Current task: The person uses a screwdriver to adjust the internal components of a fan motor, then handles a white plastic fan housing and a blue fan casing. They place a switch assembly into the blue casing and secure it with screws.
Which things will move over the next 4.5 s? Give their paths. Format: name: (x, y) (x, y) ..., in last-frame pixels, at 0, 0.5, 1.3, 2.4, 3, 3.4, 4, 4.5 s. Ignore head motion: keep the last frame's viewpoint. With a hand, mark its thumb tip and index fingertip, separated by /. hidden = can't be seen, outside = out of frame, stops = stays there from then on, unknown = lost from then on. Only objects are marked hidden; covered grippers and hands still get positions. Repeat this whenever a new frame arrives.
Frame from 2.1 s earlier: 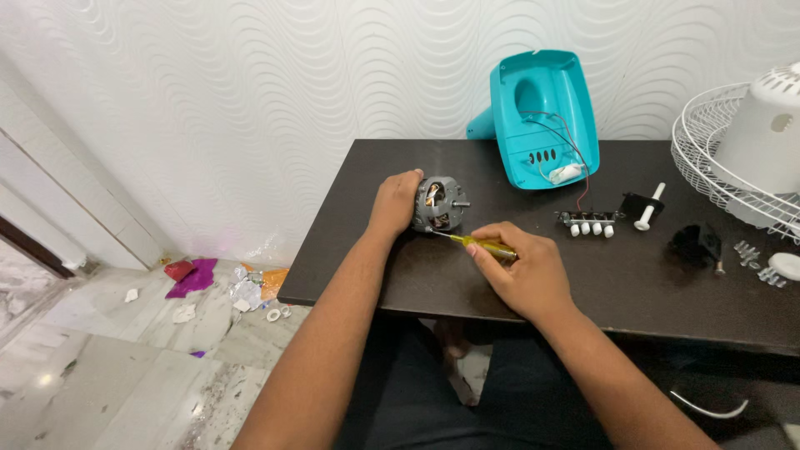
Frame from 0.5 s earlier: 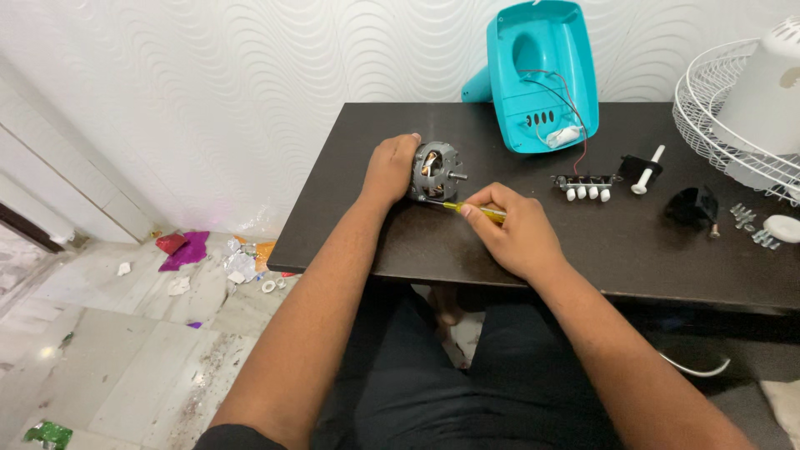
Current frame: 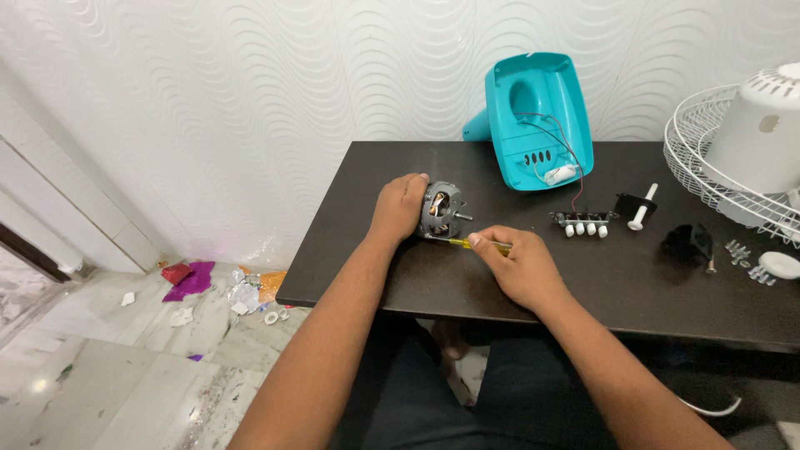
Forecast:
grey metal fan motor: (440, 210) (442, 209) (443, 212) (417, 217) (410, 221) (407, 223) stops
yellow screwdriver: (472, 244) (463, 248) (457, 248) (491, 243) (466, 255) (465, 252) (474, 242) (471, 211)
left hand: (420, 176)/(423, 191) (432, 172)/(425, 192) (424, 179)/(424, 193) (392, 193)/(426, 184) (394, 192)/(422, 191) (411, 181)/(425, 196) (411, 180)/(425, 196) (405, 174)/(424, 195)
right hand: (474, 239)/(475, 243) (472, 245)/(461, 259) (459, 249)/(461, 251) (481, 245)/(488, 230) (468, 255)/(463, 244) (461, 260)/(460, 240) (468, 249)/(469, 225) (481, 237)/(470, 217)

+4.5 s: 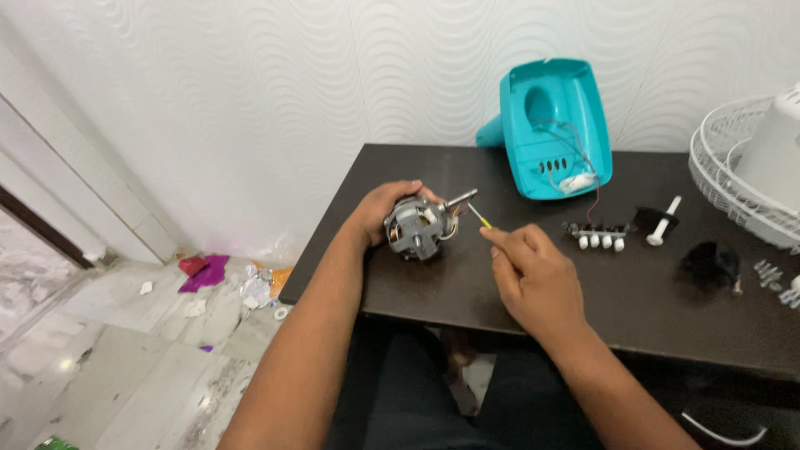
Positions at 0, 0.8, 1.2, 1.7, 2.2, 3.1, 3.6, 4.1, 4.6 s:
grey metal fan motor: (416, 228) (417, 236) (423, 238) (440, 243) (445, 255) (432, 249) (433, 243) (433, 234) (432, 237)
yellow screwdriver: (486, 225) (488, 241) (478, 237) (487, 241) (522, 231) (502, 232) (477, 253) stops
left hand: (418, 183)/(437, 205) (412, 172)/(433, 206) (424, 167)/(441, 209) (455, 209)/(445, 222) (485, 234)/(461, 228) (466, 213)/(451, 208) (444, 193)/(443, 199) (420, 191)/(422, 201) (424, 198)/(433, 203)
right hand: (496, 252)/(485, 231) (503, 239)/(485, 239) (487, 247)/(476, 228) (489, 247)/(478, 232) (517, 233)/(519, 220) (499, 241)/(507, 228) (476, 266)/(482, 251) (476, 269)/(478, 255) (473, 268)/(473, 250)

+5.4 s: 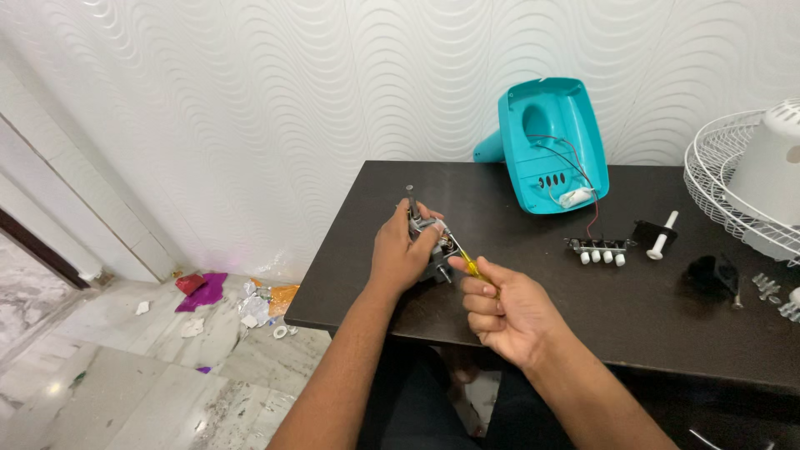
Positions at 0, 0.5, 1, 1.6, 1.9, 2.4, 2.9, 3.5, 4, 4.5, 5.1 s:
grey metal fan motor: (434, 250) (441, 252) (441, 251) (451, 254) (452, 256) (448, 258) (440, 254) (436, 256) (434, 251) (438, 250) (453, 250)
yellow screwdriver: (470, 266) (470, 252) (467, 249) (485, 264) (479, 255) (475, 254) (503, 261) (508, 273) (518, 262) (520, 260) (515, 251)
left hand: (435, 226)/(426, 222) (433, 224)/(429, 220) (432, 226)/(429, 221) (438, 229)/(439, 224) (436, 231)/(438, 226) (430, 231)/(435, 230) (418, 225)/(435, 215) (396, 213)/(416, 209) (368, 205)/(380, 215) (367, 214)/(379, 230) (398, 233)/(420, 245)
right hand: (480, 258)/(452, 262) (477, 249)/(466, 259) (471, 261)/(475, 250) (489, 254)/(471, 268) (484, 255)/(470, 276) (481, 254)/(478, 269) (513, 260)/(483, 258) (492, 279)/(493, 266) (504, 272)/(501, 251) (505, 269)/(502, 246) (517, 255)/(508, 236)

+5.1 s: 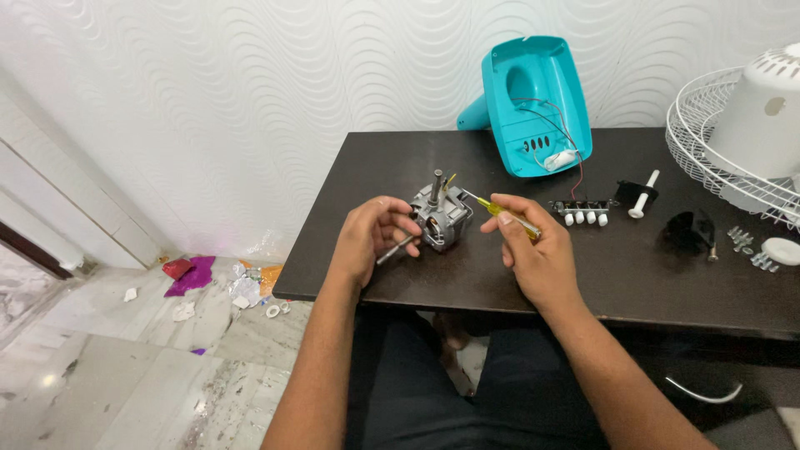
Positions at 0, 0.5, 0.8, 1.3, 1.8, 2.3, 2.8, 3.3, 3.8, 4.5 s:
yellow screwdriver: (501, 214) (496, 223) (480, 232) (454, 253) (446, 247) (449, 254) (454, 244) (458, 238) (464, 230) (485, 227)
left hand: (383, 202)/(407, 214) (408, 225)/(406, 206) (409, 223)/(409, 201) (411, 222)/(411, 201) (408, 218)/(410, 199) (408, 221)/(409, 199) (418, 225)/(415, 208) (420, 225)/(416, 210) (415, 228)/(413, 206) (396, 227)/(405, 202)
right hand: (503, 217)/(493, 199) (499, 224)/(492, 213) (478, 232)/(474, 220) (446, 262)/(446, 234) (438, 259)/(439, 229) (439, 261)/(439, 230) (446, 252)/(442, 222) (450, 244)/(442, 218) (459, 233)/(447, 215) (493, 223)/(478, 218)

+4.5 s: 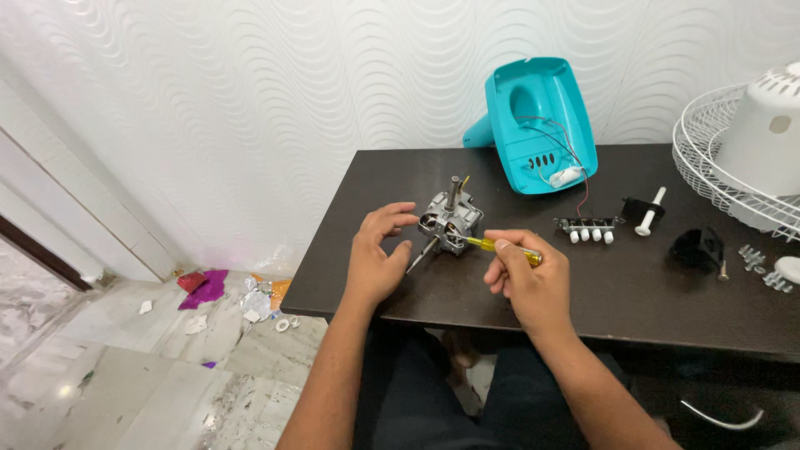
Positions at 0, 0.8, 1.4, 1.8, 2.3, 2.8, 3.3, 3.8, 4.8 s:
yellow screwdriver: (494, 246) (467, 254) (523, 223) (522, 251) (531, 230) (497, 233) stops
left hand: (405, 245)/(414, 220) (422, 256)/(427, 217) (431, 252)/(421, 231) (424, 241)/(412, 234) (423, 240)/(417, 222) (427, 246)/(416, 221) (453, 273)/(455, 226) (447, 276)/(447, 229) (444, 261)/(444, 216)
right hand: (502, 242)/(486, 237) (476, 261)/(461, 251) (512, 239)/(509, 222) (502, 253)/(515, 233) (498, 248)/(512, 233) (506, 247)/(510, 230) (539, 240)/(521, 223) (640, 247)/(628, 210) (774, 109)/outside

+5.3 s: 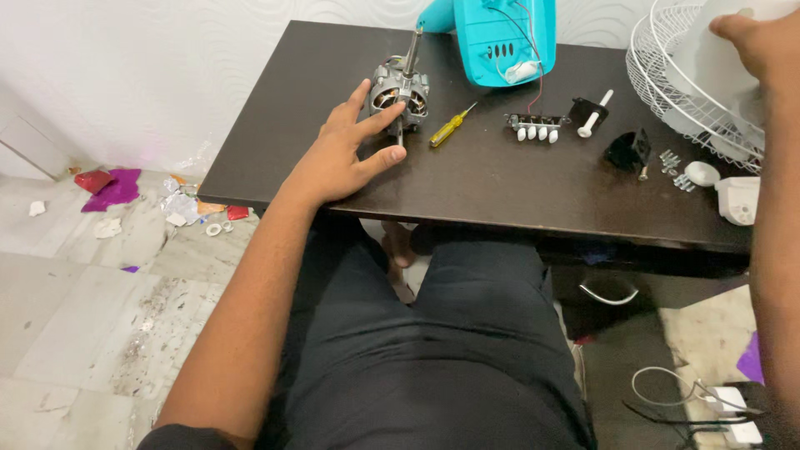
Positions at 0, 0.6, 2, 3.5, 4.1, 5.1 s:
white plastic motor housing: (731, 53) outside (482, 49) (318, 46) (329, 61) (322, 57)
left hand: (405, 155)/(404, 106) (393, 157)/(393, 108) (405, 155)/(402, 114) (336, 73)/outside (344, 115)/(281, 30) (336, 114)/(268, 49)
right hand: (716, 23)/(741, 28) outside (556, 51)/(483, 35) (460, 85)/(444, 89) (399, 138)/(420, 123) (402, 153)/(426, 98)

